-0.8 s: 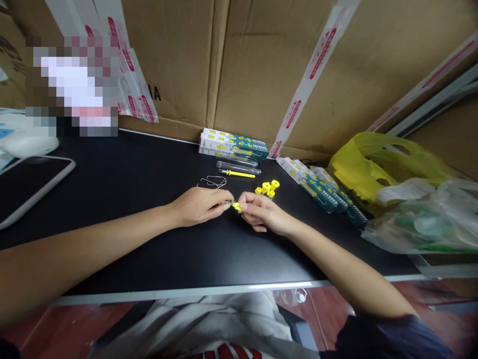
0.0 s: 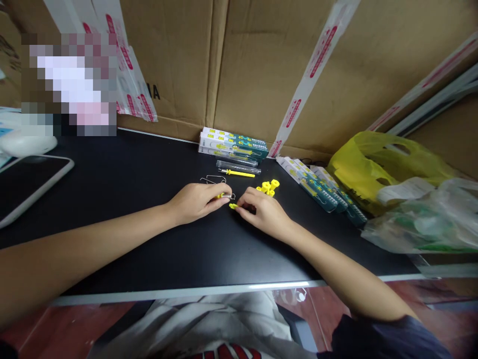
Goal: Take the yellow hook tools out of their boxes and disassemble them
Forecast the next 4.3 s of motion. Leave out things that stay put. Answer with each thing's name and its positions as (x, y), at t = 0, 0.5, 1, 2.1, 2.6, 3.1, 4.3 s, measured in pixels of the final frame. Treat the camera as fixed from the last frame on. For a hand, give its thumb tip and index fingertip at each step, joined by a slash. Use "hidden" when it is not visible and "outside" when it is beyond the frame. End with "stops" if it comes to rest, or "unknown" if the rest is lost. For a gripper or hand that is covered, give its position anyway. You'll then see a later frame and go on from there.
yellow plastic rod with spring: (220, 196) (223, 200) (228, 192) (227, 191) (227, 184) (218, 185) (228, 184)
small flat yellow plastic tab: (234, 206) (236, 209) (236, 209) (236, 209) (236, 209) (238, 210) (277, 190)
bent metal wire hook: hidden hidden (213, 189) hidden hidden (205, 173) (233, 190)
round yellow plastic cap: hidden (226, 200) (240, 197) (239, 203) (238, 199) (225, 201) hidden
left hand: (226, 198)/(229, 196) (222, 207)/(233, 190) (219, 193)/(229, 176) (222, 175)/(218, 172) (221, 179)/(211, 168) (227, 181)/(225, 189) (228, 189)/(231, 191)
right hand: (238, 208)/(240, 210) (231, 213)/(231, 197) (240, 200)/(244, 199) (239, 209)/(242, 212) (240, 208)/(243, 211) (229, 221)/(235, 212) (277, 194)/(284, 195)

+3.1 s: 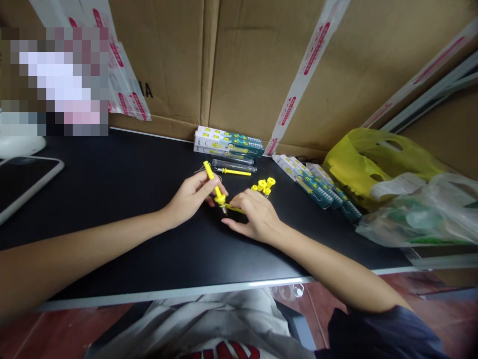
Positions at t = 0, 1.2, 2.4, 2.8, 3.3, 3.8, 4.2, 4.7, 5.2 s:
yellow plastic rod with spring: (214, 183) (223, 183) (221, 208) (222, 209) (224, 214) (227, 212) stops
small flat yellow plastic tab: (233, 208) (273, 188) (275, 192) stops
bent metal wire hook: (200, 172) (229, 189) (240, 207) (239, 203) (238, 208) (239, 206) stops
left hand: (222, 180)/(221, 187) (224, 188)/(227, 190) (225, 211)/(232, 201) (224, 212)/(239, 191) (225, 215)/(240, 197) (224, 213)/(238, 198) (222, 211)/(234, 196) stops
right hand: (225, 220)/(231, 210) (273, 192)/(280, 193) (237, 199)/(240, 204) (231, 218)/(237, 212) (227, 221)/(237, 222) (226, 219)/(234, 224) (226, 215)/(227, 230) stops

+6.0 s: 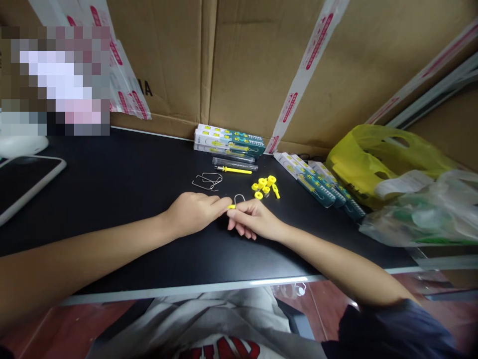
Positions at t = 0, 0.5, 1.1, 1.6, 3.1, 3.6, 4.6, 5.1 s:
yellow plastic rod with spring: (231, 206) (231, 205) (231, 204) (231, 207) (230, 198) (229, 208) (227, 196) (236, 184)
bent metal wire hook: (240, 198) (239, 198) (238, 198) (238, 199) (249, 193) (225, 179) hidden hidden
round yellow plastic cap: hidden hidden hidden hidden hidden hidden (215, 198) (222, 184)
left hand: (224, 207)/(224, 205) (220, 204)/(223, 203) (221, 205)/(220, 205) (219, 204)/(222, 204) (224, 199)/(217, 202) (224, 210)/(222, 209) (222, 200)/(224, 178) (215, 189)/(218, 185)
right hand: (227, 213)/(229, 229) (226, 211)/(229, 228) (226, 210)/(229, 227) (226, 216)/(233, 231) (233, 212)/(240, 233) (219, 188)/(232, 196) (243, 187)/(244, 201) (251, 179)/(251, 192)

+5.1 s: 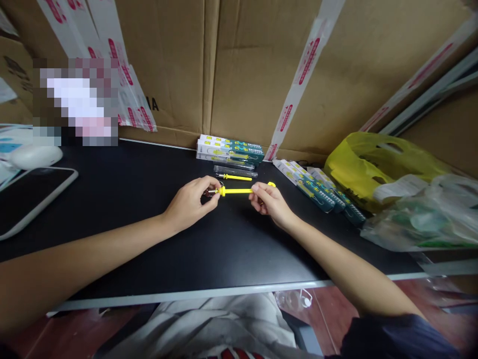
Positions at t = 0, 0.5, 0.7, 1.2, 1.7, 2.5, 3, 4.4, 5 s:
yellow plastic rod with spring: (236, 190) (225, 200) (225, 203) (231, 210) (228, 201) (230, 205) (230, 207) (234, 180) (234, 180)
round yellow plastic cap: (223, 190) (229, 200) (232, 204) (237, 210) (252, 194) (279, 193) hidden hidden hidden
left hand: (216, 195)/(220, 191) (222, 202)/(225, 199) (225, 206)/(228, 201) (226, 211)/(233, 208) (225, 203)/(230, 198) (226, 208)/(229, 204) (227, 210)/(231, 205) (229, 226)/(231, 227) (228, 221)/(234, 220)
right hand: (251, 185)/(251, 198) (242, 196)/(241, 208) (238, 204)/(239, 213) (232, 217)/(237, 208) (248, 198)/(250, 191) (283, 197)/(283, 194) (256, 191)/(256, 192) (240, 155)/(240, 148) (241, 149)/(239, 143)

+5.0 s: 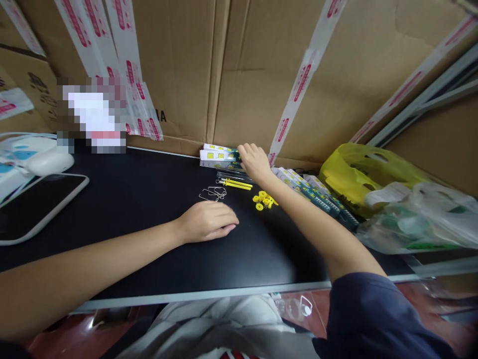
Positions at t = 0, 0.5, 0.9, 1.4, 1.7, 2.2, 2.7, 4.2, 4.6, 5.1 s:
long white and teal box: (230, 157) (257, 180) (255, 183) (254, 184) (254, 184) (253, 186) (252, 182) (254, 190) stops
left hand: (233, 225)/(237, 224) (213, 185)/(208, 172) (216, 187)/(219, 178) (218, 190)/(220, 182) (218, 189)/(220, 179) (212, 185)/(212, 183) (212, 183)/(213, 191) (222, 200)/(225, 199) (221, 199)/(225, 195) (222, 195)/(224, 194)
right hand: (242, 157)/(241, 152) (274, 185)/(267, 172) (272, 188)/(264, 176) (272, 187)/(264, 177) (272, 187)/(264, 176) (267, 189)/(267, 173) (264, 190)/(266, 176) (269, 192)/(265, 178) (272, 190)/(267, 178) (271, 190)/(268, 176)

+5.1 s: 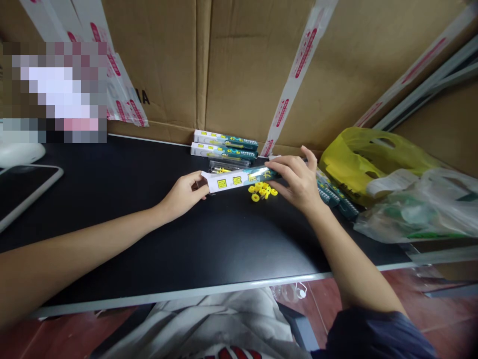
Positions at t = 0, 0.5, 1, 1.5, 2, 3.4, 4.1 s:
long white and teal box: (247, 177) (265, 164) (264, 166) (284, 155) (302, 164) (306, 170) (306, 170)
yellow and clear tubular hook tool: hidden (217, 168) (210, 171) (219, 165) (223, 171) (227, 179) (224, 202)
left hand: (213, 186)/(216, 184) (204, 170)/(199, 175) (210, 173)/(207, 165) (201, 165)/(203, 164) (196, 164)/(201, 165) (204, 170)/(204, 173) (226, 214)/(227, 197)
right hand: (267, 179)/(265, 164) (282, 167)/(281, 155) (278, 169)/(278, 156) (298, 159)/(299, 148) (306, 171)/(314, 166) (256, 184)/(263, 183) (240, 199)/(249, 196)

